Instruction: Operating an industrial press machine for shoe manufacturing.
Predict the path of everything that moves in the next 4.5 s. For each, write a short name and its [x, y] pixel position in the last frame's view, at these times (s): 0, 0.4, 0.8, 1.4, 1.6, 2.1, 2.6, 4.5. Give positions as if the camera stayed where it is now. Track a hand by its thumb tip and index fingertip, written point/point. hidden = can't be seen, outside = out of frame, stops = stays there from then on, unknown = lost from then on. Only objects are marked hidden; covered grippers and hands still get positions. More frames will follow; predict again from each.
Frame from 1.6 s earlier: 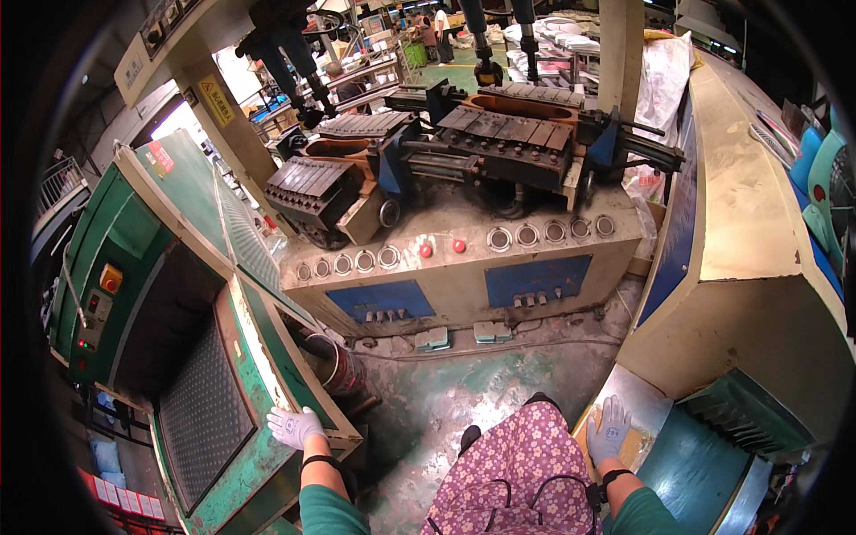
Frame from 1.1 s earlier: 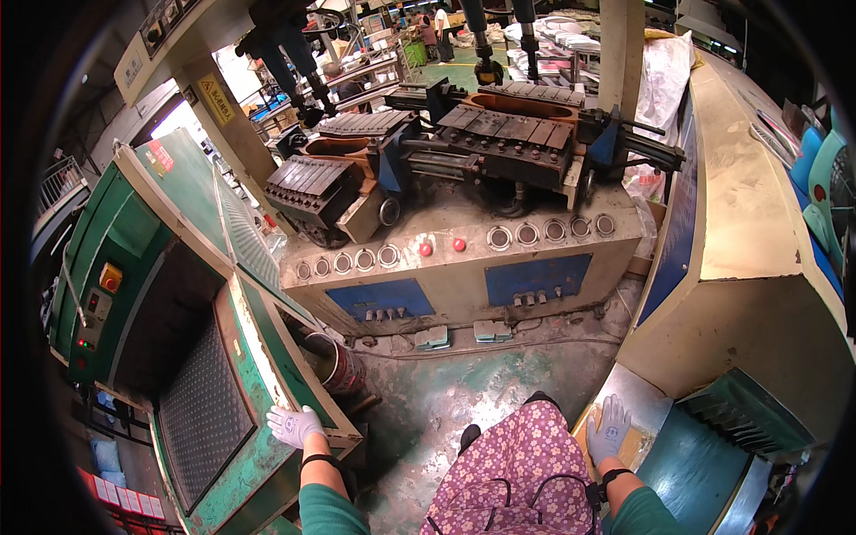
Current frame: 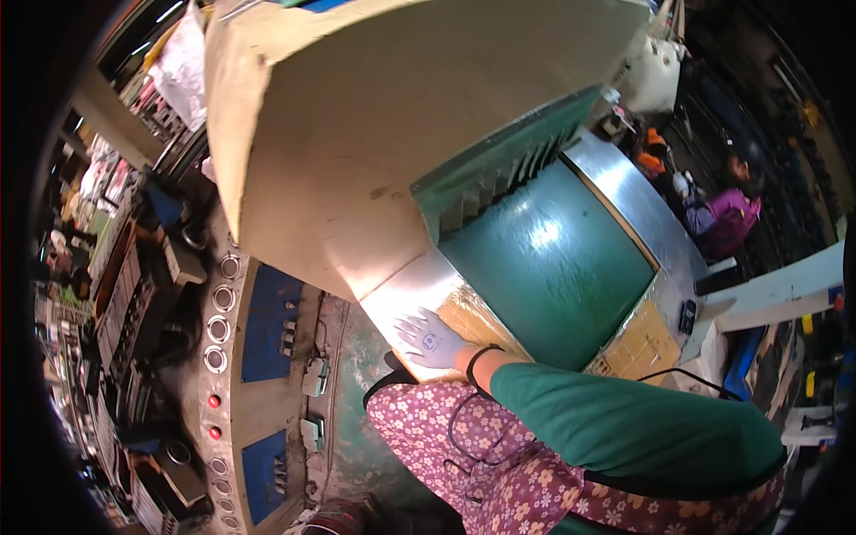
left hand: outside outside [295, 530]/[260, 530] [289, 510]/[249, 509] [293, 510]/[253, 511] unknown

